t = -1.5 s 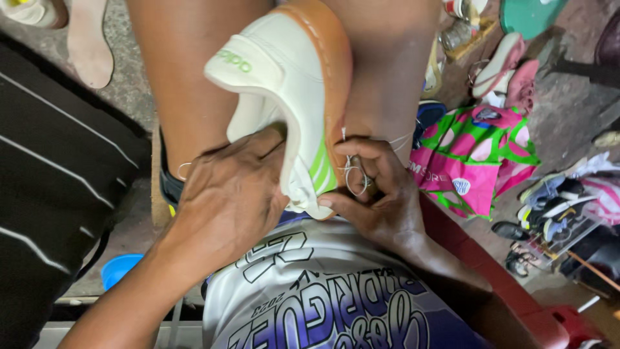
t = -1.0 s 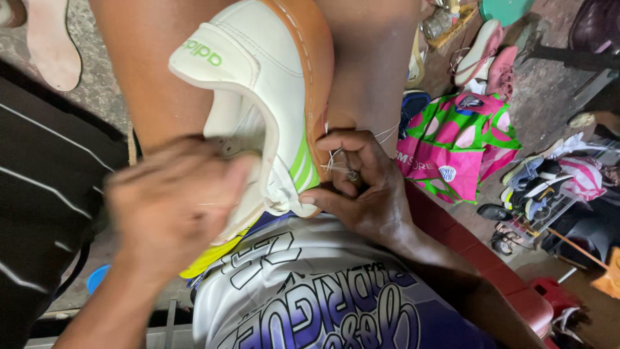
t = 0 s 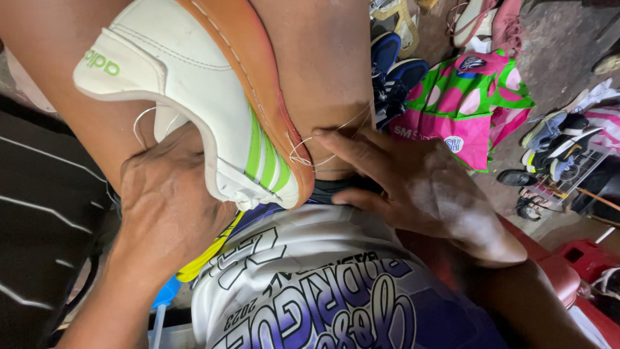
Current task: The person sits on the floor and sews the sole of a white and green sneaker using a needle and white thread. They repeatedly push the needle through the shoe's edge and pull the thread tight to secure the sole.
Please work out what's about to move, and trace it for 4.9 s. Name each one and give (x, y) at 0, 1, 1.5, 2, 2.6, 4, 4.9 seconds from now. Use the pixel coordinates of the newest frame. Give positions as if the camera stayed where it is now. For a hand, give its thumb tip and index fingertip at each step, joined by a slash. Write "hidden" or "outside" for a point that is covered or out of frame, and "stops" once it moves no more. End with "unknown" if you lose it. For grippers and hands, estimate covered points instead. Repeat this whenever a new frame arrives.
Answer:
white and green sneaker: (213, 99) (208, 103) (202, 120) (210, 103) (210, 106) (213, 101) (250, 123)
sewing awl needle: (329, 159) (338, 140) (359, 97) (336, 125) (313, 154) (294, 144) (329, 161)
white thread: (302, 153) (297, 163) (311, 167) (327, 124) stops
left hand: (239, 182)/(237, 157) (249, 191)/(237, 172) (246, 206)/(237, 177) (277, 173)/(264, 158) (270, 176)/(262, 167) (263, 158)/(258, 154) outside
right hand: (330, 206)/(320, 128) (319, 154)/(334, 164) (340, 115)/(356, 138) (407, 111)/(389, 99) (339, 163)/(320, 146) (314, 163)/(310, 141) (308, 163)/(314, 161)

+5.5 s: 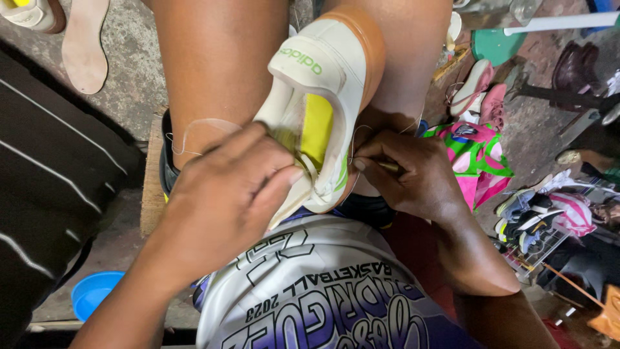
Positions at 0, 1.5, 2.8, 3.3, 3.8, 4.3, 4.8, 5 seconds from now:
white and green sneaker: (325, 111) (290, 109) (287, 93) (297, 95) stops
sewing awl needle: (376, 163) (351, 155) (391, 171) (391, 177) (401, 177) (394, 179) (387, 180) (384, 181)
white thread: (203, 124) (189, 122) (356, 143) (338, 178) (344, 171) (335, 176) (346, 127) (353, 142)
left hand: (292, 175)/(283, 172) (294, 168)/(289, 160) (365, 185)/(383, 171) (371, 178)/(379, 141) (358, 179)/(391, 145) (386, 194)/(399, 103) (388, 189)/(408, 103) (384, 192)/(399, 115)
right hand: (360, 162)/(363, 159) (369, 163)/(373, 150) (385, 194)/(403, 175) (395, 186)/(395, 181) (409, 188)/(402, 180) (372, 167)/(379, 159) (455, 139)/(450, 132) (401, 180)/(401, 157)

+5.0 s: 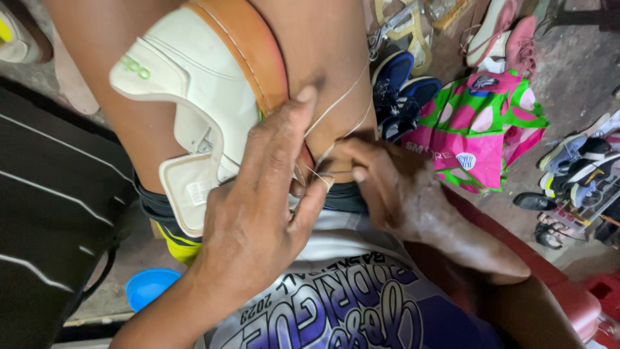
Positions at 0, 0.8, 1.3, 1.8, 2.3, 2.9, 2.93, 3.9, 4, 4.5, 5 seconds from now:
white and green sneaker: (218, 107) (243, 103) (253, 107) (242, 105) (244, 110) (229, 103) (229, 103) (242, 135) (242, 141) (235, 114) (223, 111)
sewing awl needle: (341, 172) (316, 166) (319, 166) (319, 165) (318, 166) (315, 158) (319, 159) (367, 153) (362, 153) (337, 155) (314, 157)
white thread: (320, 131) (308, 147) (291, 154) (161, 153) (297, 152) (304, 153) (304, 156) (367, 112) (370, 112) (350, 133) (346, 123)
left hand: (320, 188)/(298, 107) (236, 187)/(215, 183) (193, 175)/(198, 184) (90, 155)/(66, 180) (214, 173)/(214, 143) (244, 164)/(237, 154) (244, 162)/(234, 154) (267, 203)/(255, 177) (269, 203)/(257, 179) (287, 183)/(254, 167) (269, 169)/(264, 158)
right hand: (361, 168)/(354, 144) (280, 200)/(291, 129) (280, 201)/(291, 137) (275, 193)/(297, 144) (279, 198)/(294, 141) (301, 185)/(305, 130) (305, 180)/(311, 137) (338, 154)/(348, 165) (339, 146)/(353, 156) (451, 105)/(409, 124) (340, 167)/(325, 146)

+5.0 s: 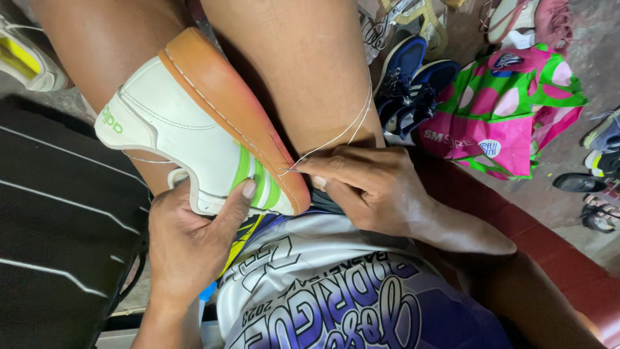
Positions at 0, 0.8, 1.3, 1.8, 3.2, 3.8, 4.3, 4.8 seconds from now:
white and green sneaker: (203, 131) (200, 125) (199, 124) (201, 120) (222, 140) (214, 138) (206, 141) (202, 129)
sewing awl needle: (294, 171) (284, 163) (274, 160) (274, 158) (292, 169) (304, 160) (303, 162) (295, 165)
white thread: (334, 141) (334, 141) (334, 141) (334, 141) (136, 192) (116, 189) (194, 204) (124, 192)
left hand: (250, 185)/(246, 174) (251, 181)/(243, 173) (248, 176)/(242, 168) (247, 181)/(242, 169) (213, 214)/(206, 188) (178, 187)/(173, 172) (163, 239)/(171, 235) (213, 184)/(205, 183)
right hand: (322, 178)/(303, 160) (312, 175)/(293, 153) (302, 174)/(286, 158) (305, 170)/(283, 155) (287, 173)/(286, 168) (291, 169)/(292, 161) (284, 169)/(286, 161) (277, 170)/(282, 163)

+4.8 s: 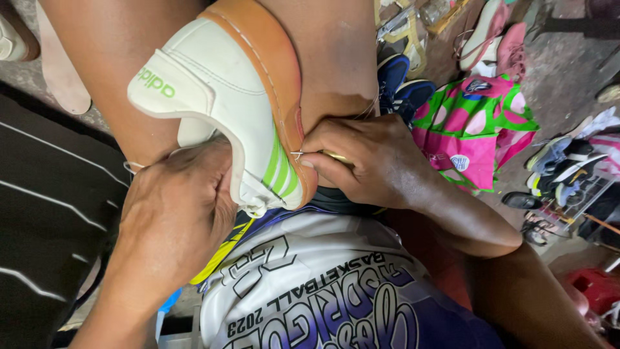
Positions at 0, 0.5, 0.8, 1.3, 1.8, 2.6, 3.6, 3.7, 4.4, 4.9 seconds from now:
white and green sneaker: (237, 105) (232, 106) (235, 103) (247, 108) (238, 105) (238, 105) (238, 105) (238, 105) (242, 111) (256, 116)
sewing awl needle: (325, 154) (301, 148) (297, 143) (316, 149) (353, 150) (355, 161) (391, 140) (394, 138) (338, 174) (332, 174)
white thread: (134, 167) (357, 111) (352, 107) (309, 146) (329, 141) (335, 159) (322, 139) (323, 140) (316, 161) (143, 187)
left hand: (238, 166)/(228, 165) (242, 180)/(232, 166) (232, 177)/(222, 166) (260, 179)/(241, 165) (266, 197)/(260, 188) (317, 191)/(320, 152) (343, 203)/(314, 115) (344, 199)/(315, 108) (244, 191)/(234, 160) (110, 194)/(129, 221)
right hand: (305, 158)/(311, 151) (304, 159)/(311, 150) (321, 149)/(311, 136) (309, 166)/(345, 148) (356, 158)/(398, 154) (354, 164)/(362, 155) (506, 81)/(508, 57) (405, 148)/(399, 125) (301, 210)/(312, 141) (286, 200)/(304, 137)

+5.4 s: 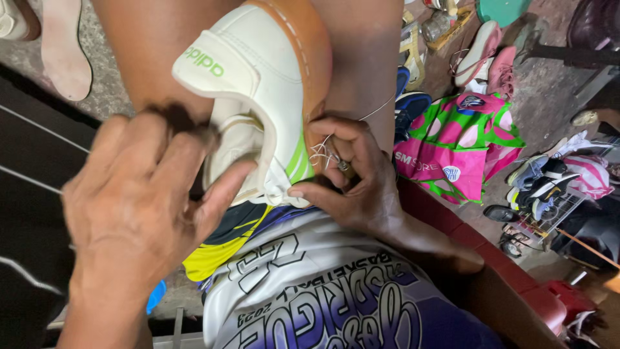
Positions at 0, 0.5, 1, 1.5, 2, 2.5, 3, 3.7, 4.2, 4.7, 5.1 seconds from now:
white and green sneaker: (271, 105) (260, 96) (253, 99) (255, 97) (250, 95) (253, 96) (247, 112) (281, 92) (270, 96) stops
sewing awl needle: (342, 166) (348, 156) (343, 158) (347, 157) (341, 154) (438, 123) hidden hidden (347, 146) (340, 142) (332, 141)
white thread: (325, 152) (156, 129) (322, 141) (332, 135) (321, 147) (360, 145) (326, 155) (372, 115) (378, 111) stops
left hand: (242, 166)/(197, 147) (232, 164)/(199, 148) (270, 167)/(259, 145) (277, 154)/(265, 142) (255, 148)/(243, 148) (264, 157)/(243, 151) (247, 160)/(230, 178) (282, 192)/(247, 138) (286, 159)/(281, 166) (282, 159)/(281, 160) (299, 162)/(290, 155)
right hand: (294, 191)/(317, 129) (297, 187)/(322, 120) (298, 186)/(315, 123) (307, 187)/(324, 119) (335, 186)/(345, 129) (420, 132)/(417, 143) (354, 128)/(371, 146) (454, 90)/(444, 82) (366, 160)/(356, 135) (362, 161)/(350, 133) (356, 162)/(344, 135)

